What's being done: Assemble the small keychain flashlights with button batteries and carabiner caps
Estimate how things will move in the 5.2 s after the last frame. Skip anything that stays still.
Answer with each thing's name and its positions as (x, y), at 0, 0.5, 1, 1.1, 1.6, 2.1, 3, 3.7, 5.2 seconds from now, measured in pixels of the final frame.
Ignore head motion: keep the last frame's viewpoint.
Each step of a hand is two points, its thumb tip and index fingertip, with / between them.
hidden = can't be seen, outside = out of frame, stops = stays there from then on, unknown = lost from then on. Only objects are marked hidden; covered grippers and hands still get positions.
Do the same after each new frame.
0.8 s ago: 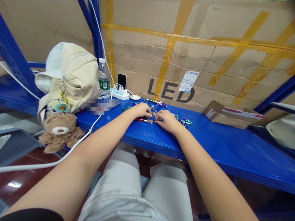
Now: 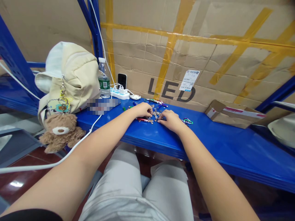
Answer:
left hand: (150, 116)/(151, 116) (151, 118)/(149, 118) (149, 119)/(149, 119) (150, 119)/(150, 118) (152, 120)/(150, 118) (153, 113)/(147, 115) (155, 113)/(149, 115) (153, 111)/(155, 111) (151, 113)/(153, 113)
right hand: (159, 121)/(159, 120) (159, 119)/(161, 121) (158, 119)/(161, 122) (158, 119)/(161, 122) (159, 119)/(161, 123) (158, 119)/(162, 123) (160, 118)/(162, 122) (166, 114)/(163, 114) (163, 117)/(164, 117)

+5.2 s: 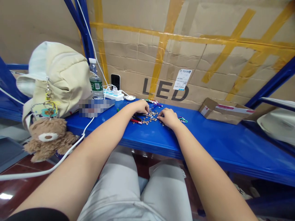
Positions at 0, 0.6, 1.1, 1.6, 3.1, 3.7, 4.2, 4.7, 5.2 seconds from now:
left hand: (146, 114)/(148, 114) (147, 115)/(150, 115) (147, 114)/(148, 114) (150, 116)/(150, 115) (149, 114)/(153, 113) (150, 115)/(155, 113) (153, 111)/(154, 110) (154, 114)/(155, 113) (154, 114)/(157, 115)

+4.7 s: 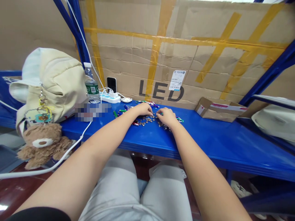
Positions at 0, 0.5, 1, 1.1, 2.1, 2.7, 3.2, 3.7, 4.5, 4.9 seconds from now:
left hand: (151, 115)/(152, 114) (151, 115)/(154, 116) (150, 118)/(150, 117) (150, 118)/(149, 117) (141, 110)/(142, 110) (146, 114)/(147, 114) (146, 114)/(148, 115) (145, 115)/(147, 115) (143, 116)/(144, 116) (145, 115)/(147, 115)
right hand: (158, 114)/(156, 114) (158, 114)/(156, 114) (158, 114)/(156, 115) (158, 114)/(156, 115) (160, 114)/(158, 115) (159, 114)/(157, 114) (160, 115)/(157, 108) (158, 116)/(154, 114) (157, 118)/(154, 118) (156, 118)/(156, 119)

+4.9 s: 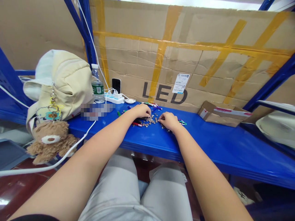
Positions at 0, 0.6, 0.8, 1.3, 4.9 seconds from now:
right hand: (159, 120)/(159, 120) (161, 121)/(160, 123) (159, 118)/(158, 118) (157, 120)/(155, 121) (161, 114)/(161, 116)

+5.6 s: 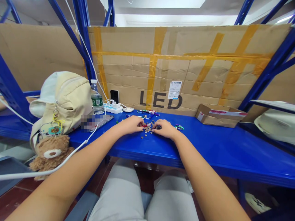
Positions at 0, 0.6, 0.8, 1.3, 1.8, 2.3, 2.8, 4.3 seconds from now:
left hand: (142, 128)/(143, 128) (143, 123)/(144, 120) (143, 125)/(144, 122) (143, 124)/(144, 121) (142, 124)/(143, 121) (143, 129)/(146, 126) stops
right hand: (153, 130)/(153, 130) (147, 135)/(145, 134) (146, 135)/(144, 135) (148, 133)/(148, 133) (151, 131)/(152, 131) (152, 125)/(152, 124) (150, 124)/(150, 121) (149, 124)/(150, 122)

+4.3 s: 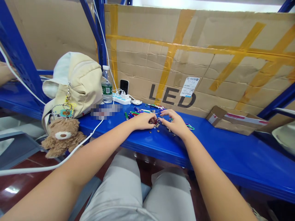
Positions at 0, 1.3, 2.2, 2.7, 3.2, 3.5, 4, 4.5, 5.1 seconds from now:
right hand: (160, 119)/(161, 117) (159, 129)/(159, 130) (163, 116)/(163, 118) (162, 117)/(163, 117) (159, 127)/(159, 126) (161, 119)/(162, 118) (169, 124)/(170, 124) (172, 134)/(172, 133) (178, 136)/(178, 135)

